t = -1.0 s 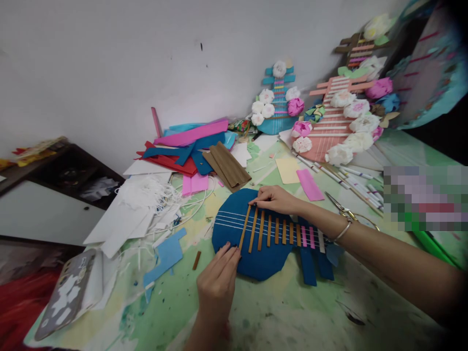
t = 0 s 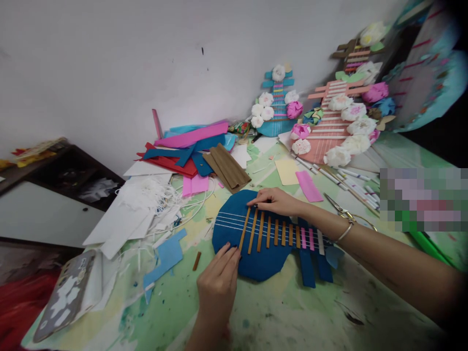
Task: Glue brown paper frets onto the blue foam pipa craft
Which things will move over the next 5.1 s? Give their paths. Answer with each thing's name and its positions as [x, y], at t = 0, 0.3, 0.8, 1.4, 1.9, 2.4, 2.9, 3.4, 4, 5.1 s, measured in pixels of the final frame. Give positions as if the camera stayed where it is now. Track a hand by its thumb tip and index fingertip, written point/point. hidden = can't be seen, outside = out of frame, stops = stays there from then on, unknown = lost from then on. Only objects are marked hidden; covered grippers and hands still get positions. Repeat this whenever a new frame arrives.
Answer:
left hand: [236, 260]/[243, 253] [236, 260]/[243, 253] [234, 257]/[242, 251] [234, 256]/[241, 250] [236, 254]/[238, 246] [236, 250]/[235, 243] [235, 253]/[240, 246] [232, 254]/[240, 247] [233, 257]/[241, 248] [236, 257]/[242, 247]

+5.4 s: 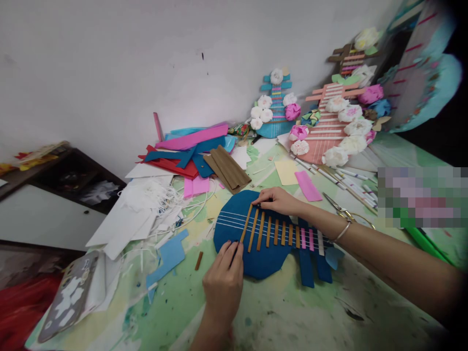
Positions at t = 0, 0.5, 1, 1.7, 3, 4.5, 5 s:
blue hot glue gun: hidden hidden hidden hidden outside [303, 291] [269, 271]
left hand: [238, 256]/[244, 246] [239, 255]/[245, 246] [243, 244]/[245, 243] [241, 226]/[249, 215] [239, 250]/[243, 242] [237, 255]/[239, 258] [237, 254]/[239, 258]

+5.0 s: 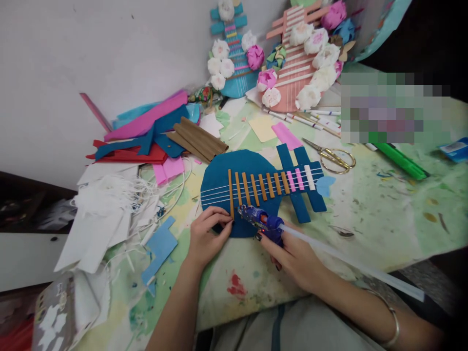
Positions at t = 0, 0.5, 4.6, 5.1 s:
left hand: [230, 220]/[233, 224] [230, 221]/[233, 223] [233, 194]/[235, 177] [230, 192]/[236, 173]

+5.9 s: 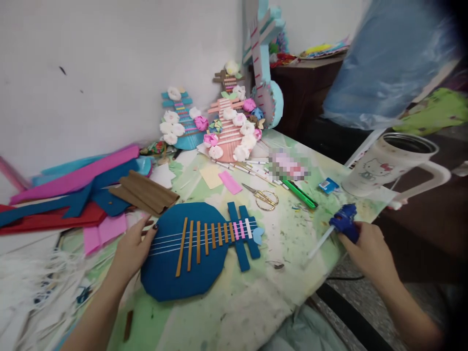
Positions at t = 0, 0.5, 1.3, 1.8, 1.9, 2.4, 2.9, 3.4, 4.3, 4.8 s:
dark blue foam pipa craft: [201, 244] [193, 247] [161, 205] [167, 214] [167, 215] [171, 212] [173, 212] [174, 211] [178, 212] [180, 213]
blue hot glue gun: [345, 222] [343, 217] [331, 214] stops
left hand: [157, 225]/[155, 213] [148, 245]/[152, 243] [160, 242]/[158, 228] [160, 233]/[153, 225] [161, 233]/[152, 225] [165, 235]/[154, 226] [165, 235]/[153, 226] [163, 236]/[154, 225] [170, 238]/[169, 234] [171, 237]/[172, 236]
right hand: [339, 232]/[348, 226] [327, 222]/[326, 214] [205, 211]/[205, 190] [206, 214]/[206, 199] [207, 212]/[206, 199] [209, 209]/[210, 200] [209, 209]/[212, 200] stops

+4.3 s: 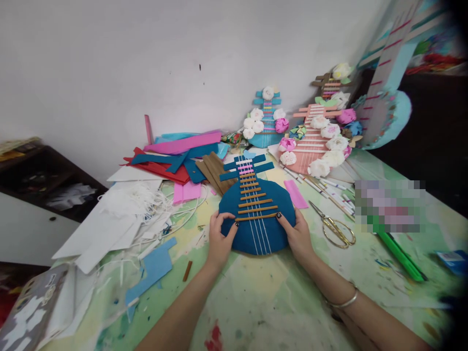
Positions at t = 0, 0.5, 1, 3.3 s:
left hand: [234, 223]/[234, 219] [235, 222]/[236, 222] [238, 221]/[232, 222] [213, 225]/[205, 217]

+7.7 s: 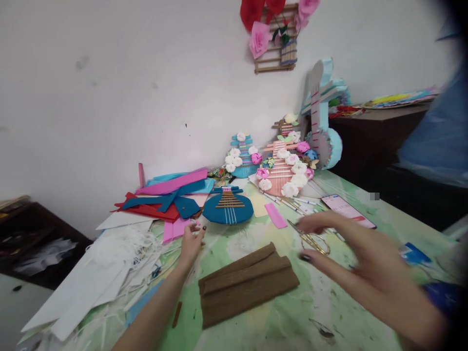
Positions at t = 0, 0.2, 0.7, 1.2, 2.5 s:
brown crepe paper sheet: [247, 283] [246, 287] [249, 270] [251, 263] [259, 269]
left hand: [206, 227]/[199, 225] [220, 258]/[214, 250] [217, 265]/[222, 256] [217, 265]/[223, 264] [233, 301]/[235, 301]

